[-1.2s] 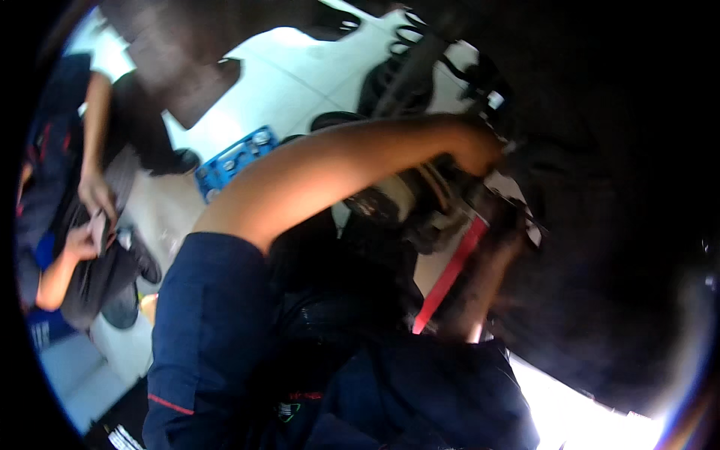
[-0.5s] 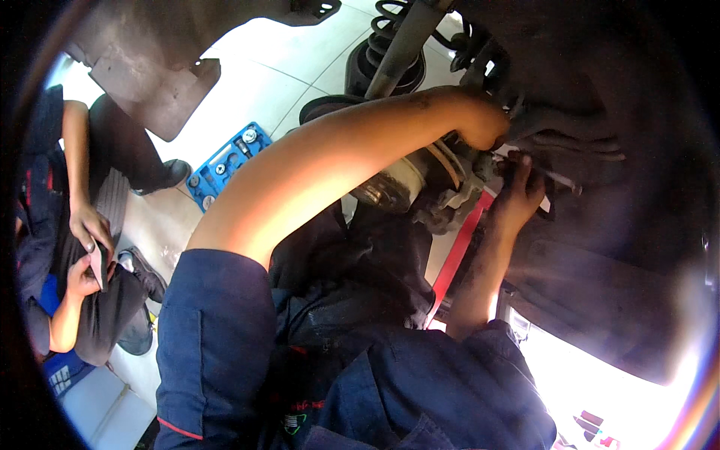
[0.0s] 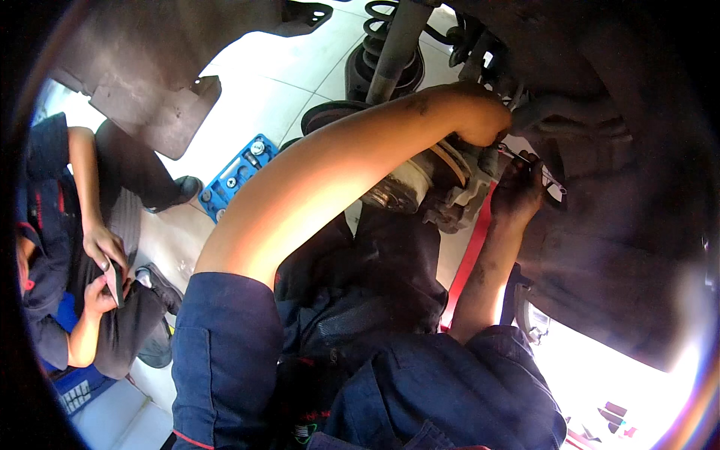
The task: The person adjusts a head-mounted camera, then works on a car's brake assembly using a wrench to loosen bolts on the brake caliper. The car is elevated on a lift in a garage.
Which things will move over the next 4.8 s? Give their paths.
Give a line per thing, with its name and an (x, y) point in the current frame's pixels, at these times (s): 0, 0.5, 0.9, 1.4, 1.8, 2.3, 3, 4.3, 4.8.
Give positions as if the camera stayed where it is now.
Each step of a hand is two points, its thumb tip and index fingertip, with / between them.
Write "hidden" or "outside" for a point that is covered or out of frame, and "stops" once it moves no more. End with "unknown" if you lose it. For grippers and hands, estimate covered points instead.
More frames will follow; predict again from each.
silver metal wrench: (532, 168) (509, 172) (534, 164) (551, 144) (529, 174) (507, 172) (516, 141) (543, 161) (507, 171)
left hand: (483, 133)/(490, 137) (484, 135)/(489, 136) (483, 140)/(486, 137) (480, 143)/(488, 131) (481, 145)/(489, 136) (480, 144)/(486, 136) (488, 148)/(494, 135) (479, 142)/(490, 134) (478, 143)/(492, 137)
right hand: (540, 165)/(531, 156) (514, 159)/(509, 151) (532, 155)/(524, 143) (576, 138)/(564, 136) (550, 180)/(546, 178) (517, 177)/(517, 176) (501, 133)/(498, 136) (569, 169)/(561, 160) (517, 172)/(519, 170)

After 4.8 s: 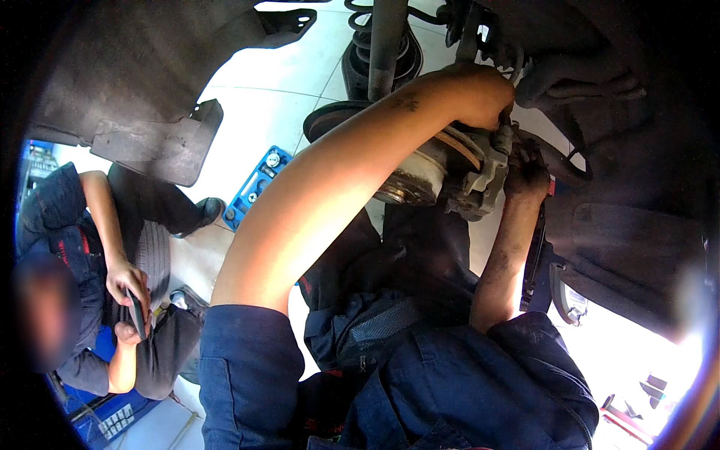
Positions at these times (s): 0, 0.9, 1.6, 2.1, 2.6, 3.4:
silver metal wrench: (524, 147) (558, 133) (519, 146) (552, 128) (541, 130) (518, 134)
right hand: (534, 146)/(536, 144) (584, 139)/(576, 131) (531, 148)/(528, 145) (534, 123)/(522, 123) (534, 133)/(527, 132) (515, 134)/(514, 127)

